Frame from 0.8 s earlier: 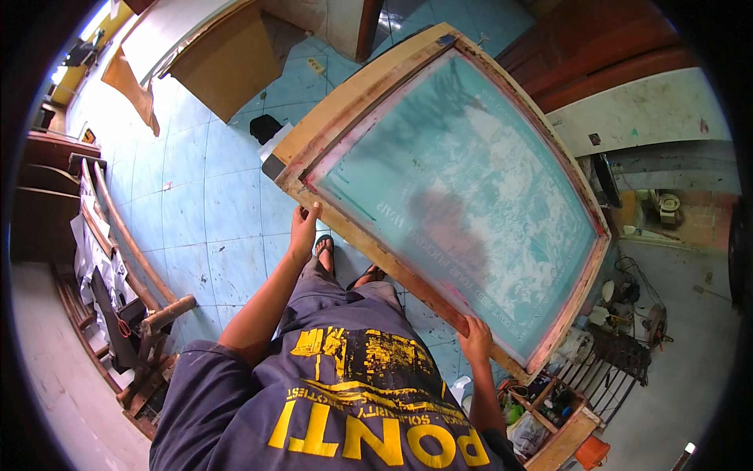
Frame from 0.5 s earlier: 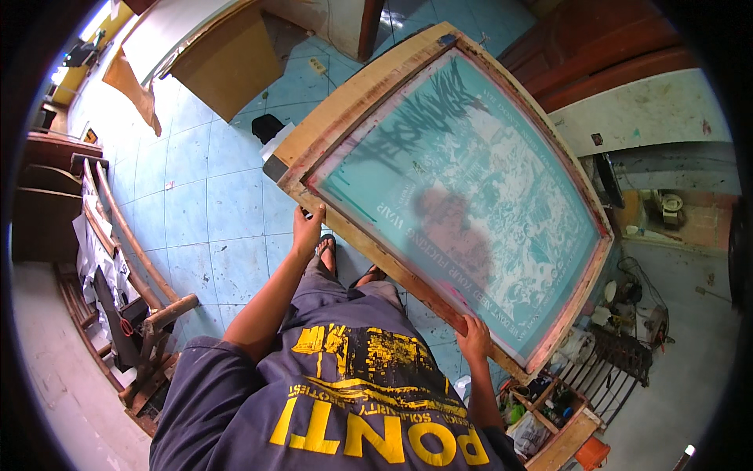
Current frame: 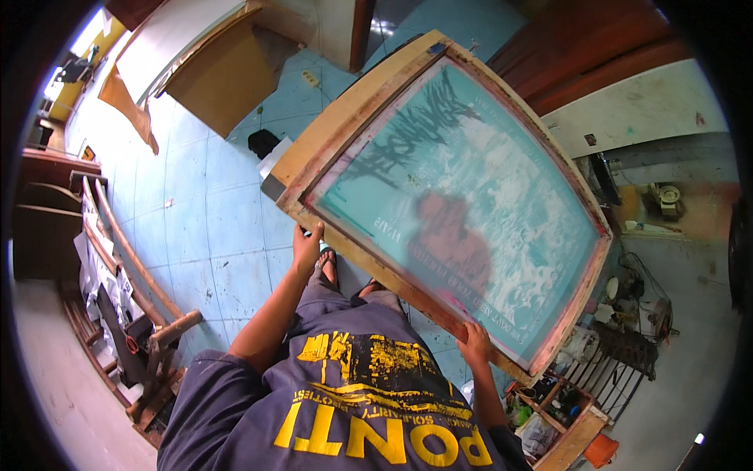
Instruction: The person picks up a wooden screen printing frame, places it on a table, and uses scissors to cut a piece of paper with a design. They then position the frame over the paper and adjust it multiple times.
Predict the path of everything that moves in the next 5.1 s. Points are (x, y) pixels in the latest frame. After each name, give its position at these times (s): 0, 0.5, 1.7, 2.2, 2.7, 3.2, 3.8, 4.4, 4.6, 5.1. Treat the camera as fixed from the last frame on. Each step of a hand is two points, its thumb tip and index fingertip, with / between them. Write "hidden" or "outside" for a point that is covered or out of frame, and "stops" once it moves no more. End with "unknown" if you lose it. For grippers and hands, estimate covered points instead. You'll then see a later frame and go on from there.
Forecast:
wooden screen printing frame with teal mesh: (453, 206) (479, 201) (477, 227) (499, 239) (485, 235) (479, 231) (472, 230) (488, 237) (499, 244) (505, 245)
left hand: (321, 222)/(312, 220) (313, 223)/(307, 222) (302, 211)/(294, 211) (378, 261)/(366, 258) (382, 271)/(370, 269) (382, 279)/(369, 276) (384, 282)/(372, 281) (379, 280)/(368, 278) (377, 277)/(366, 276) (365, 271)/(361, 271)
right hand: (458, 342)/(465, 324) (455, 342)/(472, 322) (397, 393)/(409, 392) (501, 368)/(488, 361) (511, 375)/(498, 368) (514, 375)/(504, 370) (514, 376)/(503, 371) (511, 384)/(520, 385) (515, 383)/(532, 371) (510, 377)/(521, 353)

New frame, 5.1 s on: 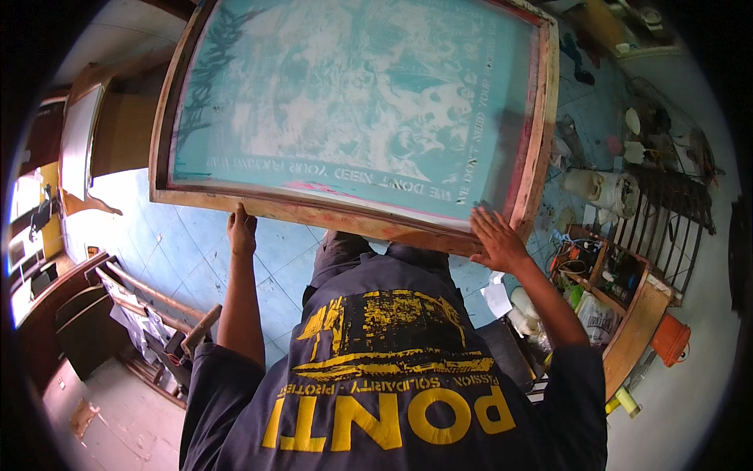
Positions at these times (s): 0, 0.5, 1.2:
wooden screen printing frame with teal mesh: (359, 92) (366, 97) (339, 105)
left hand: (238, 204)/(245, 204) (238, 204)/(246, 202) (250, 186)/(215, 194)
right hand: (472, 257)/(475, 216) (466, 262)/(443, 218) (469, 260)/(444, 216)

